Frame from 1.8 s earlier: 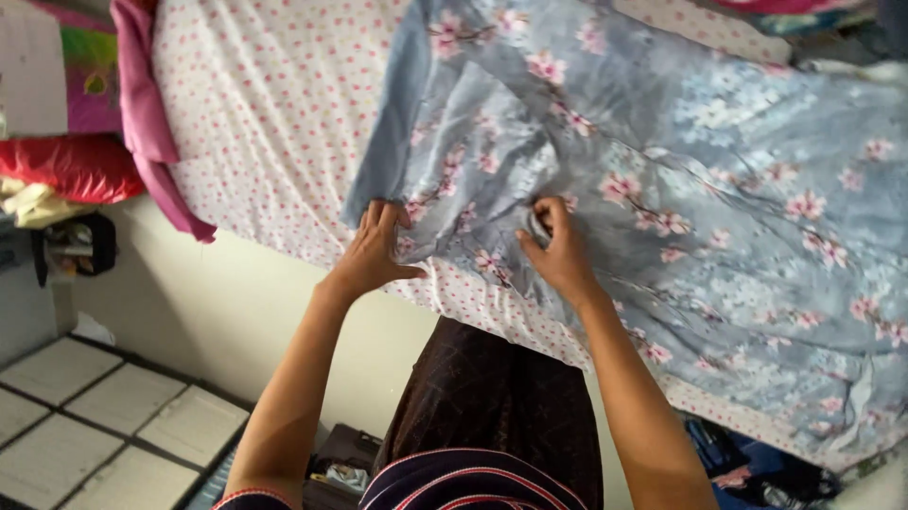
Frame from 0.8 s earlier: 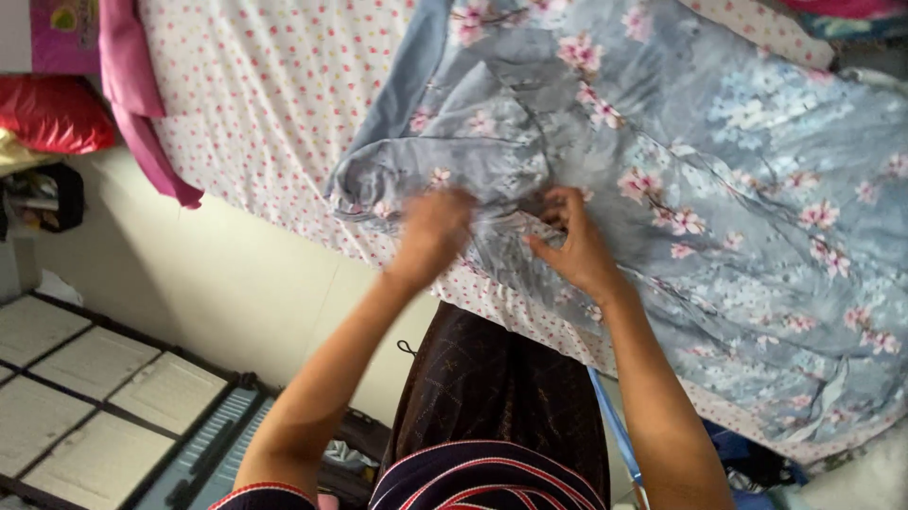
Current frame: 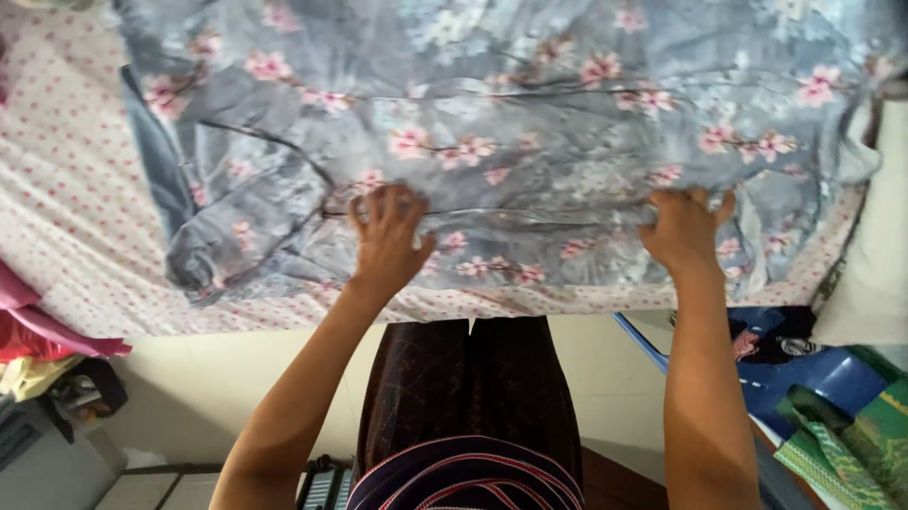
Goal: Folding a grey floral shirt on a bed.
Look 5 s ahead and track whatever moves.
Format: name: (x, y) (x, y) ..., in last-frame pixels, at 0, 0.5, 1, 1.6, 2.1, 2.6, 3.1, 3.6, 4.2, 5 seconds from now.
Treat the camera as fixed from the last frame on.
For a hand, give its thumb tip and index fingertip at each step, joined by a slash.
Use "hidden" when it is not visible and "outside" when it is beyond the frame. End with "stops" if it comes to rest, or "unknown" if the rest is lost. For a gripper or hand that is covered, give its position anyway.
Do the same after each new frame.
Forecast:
grey floral shirt: (490, 135) (472, 133) (476, 134) (519, 148) (515, 135) (572, 126) (503, 142) (484, 141) (453, 152) (427, 125)
left hand: (421, 238)/(420, 203) (503, 215)/(490, 194) (575, 190)/(568, 166) (714, 171)/(714, 135) (730, 158)/(719, 128) (753, 140)/(773, 97) (519, 184)/(505, 172) (421, 221)/(396, 207) (274, 246)/(238, 219) (211, 222)/(191, 206)
right hand: (640, 229)/(648, 207) (703, 208)/(713, 196) (730, 225)/(773, 213) (759, 298)/(765, 283) (719, 257)/(737, 264) (813, 244)/(861, 230) (745, 137)/(744, 128) (532, 205)/(524, 184) (331, 181)/(331, 153) (354, 221)/(347, 194)

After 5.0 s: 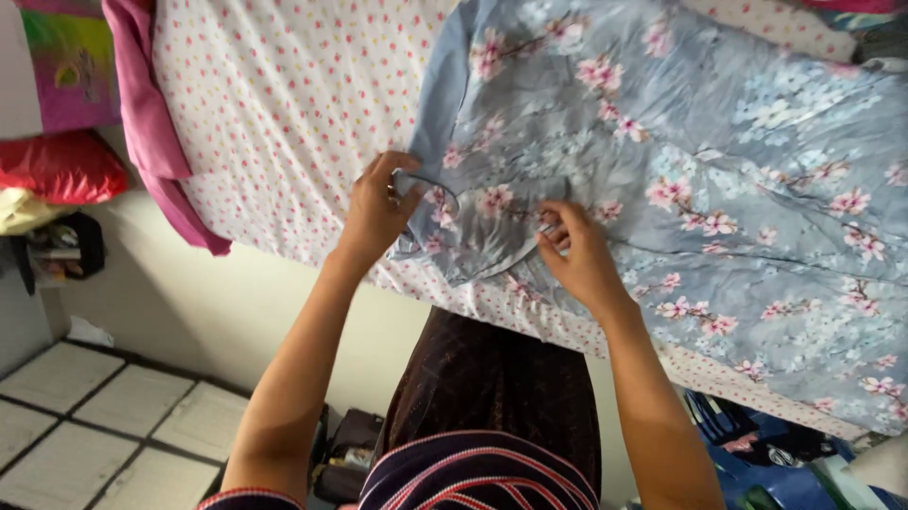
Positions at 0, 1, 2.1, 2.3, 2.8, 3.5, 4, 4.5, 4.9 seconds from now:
grey floral shirt: (695, 191) (676, 224) (669, 247) (677, 250) (670, 242) (664, 252) (669, 260) (671, 249) (686, 254)
left hand: (420, 187)/(412, 166) (437, 180)/(436, 164) (518, 167)/(519, 152) (504, 154)/(507, 150) (477, 224)/(472, 199) (464, 279)/(475, 258) (472, 286)/(461, 284) (477, 167)/(477, 126) (447, 176)/(464, 137)
right hand: (541, 236)/(545, 208) (679, 215)/(690, 199) (585, 197)/(596, 182) (600, 211)/(611, 200) (537, 224)/(528, 209) (552, 255)/(571, 228) (536, 318)/(559, 311) (557, 223)/(600, 179) (599, 192)/(619, 177)

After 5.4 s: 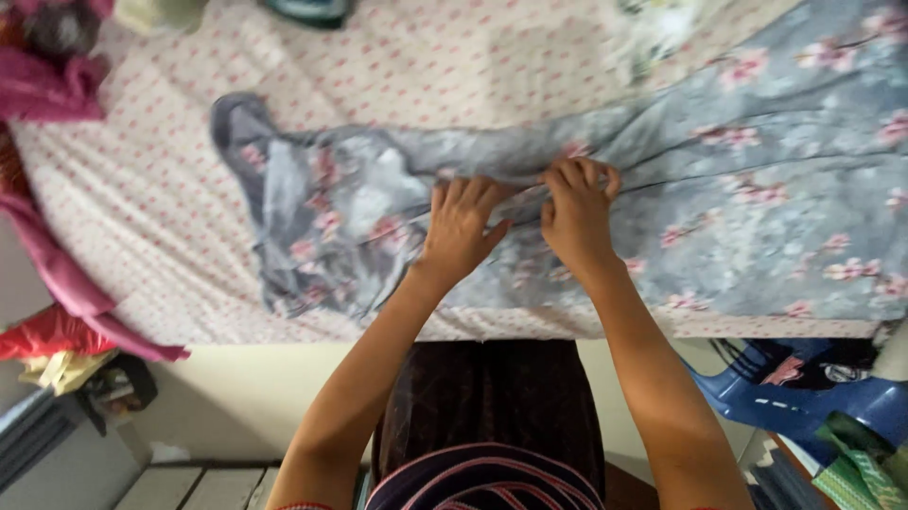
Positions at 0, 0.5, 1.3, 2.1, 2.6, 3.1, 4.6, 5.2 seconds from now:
grey floral shirt: (567, 213) (568, 226) (591, 219) (543, 232) (525, 219) (541, 226) (474, 225) (347, 226)
left hand: (507, 222)/(503, 191) (594, 207)/(595, 175) (620, 250)/(643, 231) (559, 259)/(568, 233) (459, 239)/(459, 212) (431, 252)/(432, 246) (294, 245)/(283, 237) (238, 256)/(189, 235)
right hand: (552, 201)/(544, 179) (711, 132)/(715, 122) (816, 275)/(818, 246) (718, 264)/(745, 251) (672, 256)/(689, 229) (564, 257)/(568, 249) (316, 176)/(295, 144) (246, 213)/(203, 178)

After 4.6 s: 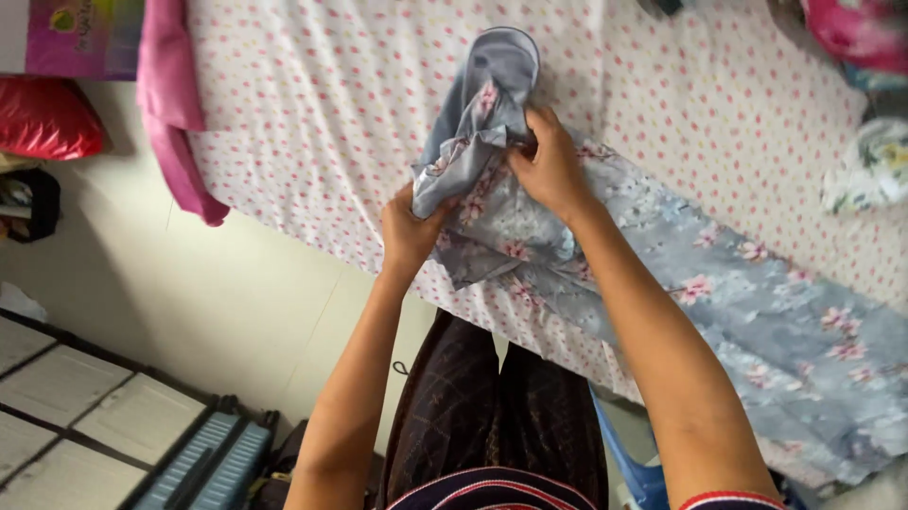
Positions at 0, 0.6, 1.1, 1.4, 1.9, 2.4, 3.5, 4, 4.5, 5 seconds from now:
grey floral shirt: (645, 276) (535, 216) (514, 195) (510, 187) (621, 265) (666, 291) (566, 263) (526, 258) (516, 265) (507, 252)
left hand: (453, 198)/(439, 184) (387, 178)/(368, 136) (531, 249)/(542, 228) (617, 297)/(641, 279) (817, 375)/(819, 325) (825, 325)/(819, 310) (573, 268)/(572, 230) (475, 221)/(458, 176) (372, 223)/(346, 186) (334, 177)/(331, 168)
right hand: (511, 149)/(515, 110) (435, 146)/(430, 94) (616, 253)/(637, 221) (729, 317)/(764, 303) (835, 350)/(855, 348) (775, 408)/(782, 403) (752, 361)/(770, 344) (559, 246)/(591, 213) (392, 222)/(376, 186) (356, 157)/(368, 117)

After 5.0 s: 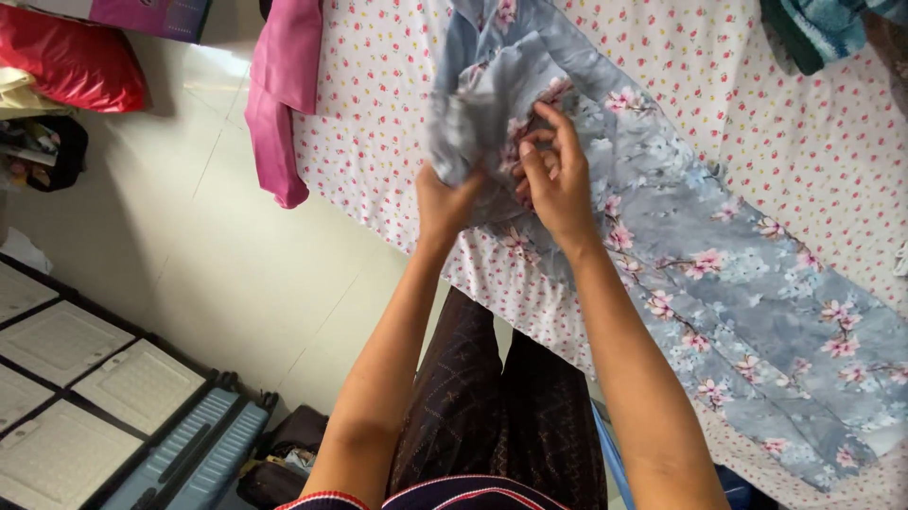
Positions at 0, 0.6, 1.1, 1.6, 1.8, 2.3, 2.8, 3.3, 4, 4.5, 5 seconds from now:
grey floral shirt: (653, 255) (731, 282) (769, 320) (801, 365) (791, 355) (805, 362) (825, 372) (836, 364) (869, 379) (770, 344) (788, 373)
left hand: (480, 163)/(469, 153) (590, 241)/(596, 224) (628, 271)/(645, 225) (693, 325)/(722, 294) (731, 358)/(765, 333) (860, 376)/(895, 349) (862, 321)/(879, 312) outside outside (782, 239)/(794, 221) (759, 274)/(749, 253)
right hand: (524, 147)/(539, 110) (687, 240)/(694, 221) (706, 308)/(698, 310) (814, 439)/(842, 435) (821, 428)/(839, 420) (845, 454)/(893, 461) (854, 460)/(874, 460) (891, 440)/(896, 441) (901, 454)/outside (629, 364)/(618, 362) (590, 335)/(577, 338)

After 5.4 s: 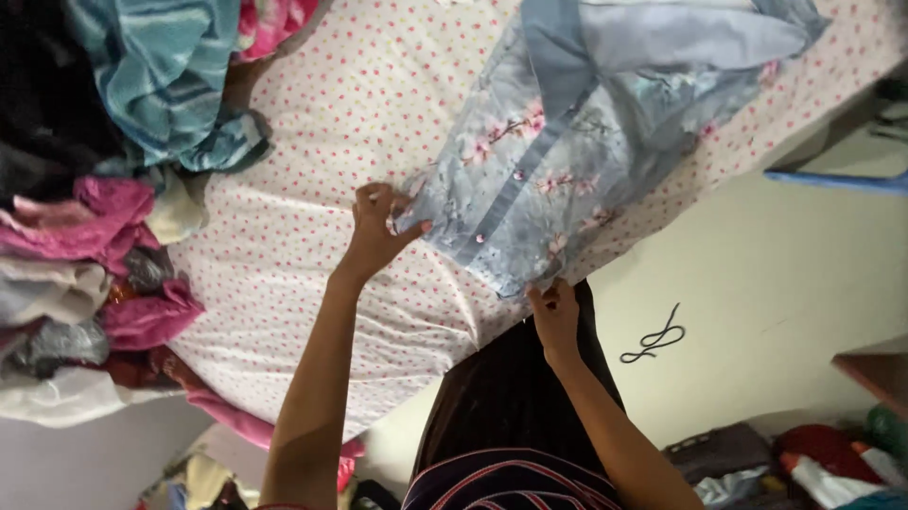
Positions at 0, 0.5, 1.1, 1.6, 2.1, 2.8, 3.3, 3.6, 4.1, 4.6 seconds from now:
grey floral shirt: (582, 120) (558, 130) (581, 133) (551, 139) (546, 150) (560, 168) (581, 183) (582, 174) (576, 170) (581, 166)
left hand: (426, 228)/(404, 203) (388, 222)/(384, 201) (391, 186)/(399, 163) (361, 177)/(354, 192) (371, 208)/(370, 202) (311, 262)/(322, 248) (470, 259)/(483, 242) (510, 274)/(518, 255) (513, 271)/(509, 268) (469, 227)/(481, 229)
right hand: (530, 292)/(543, 298) (531, 281)/(539, 284) (548, 272)/(553, 274) (552, 301)/(557, 314) (565, 290)/(558, 271) (631, 304)/(635, 301) (579, 273)/(586, 253) (496, 283)/(508, 241) (530, 263)/(533, 238) (526, 302)/(505, 290)

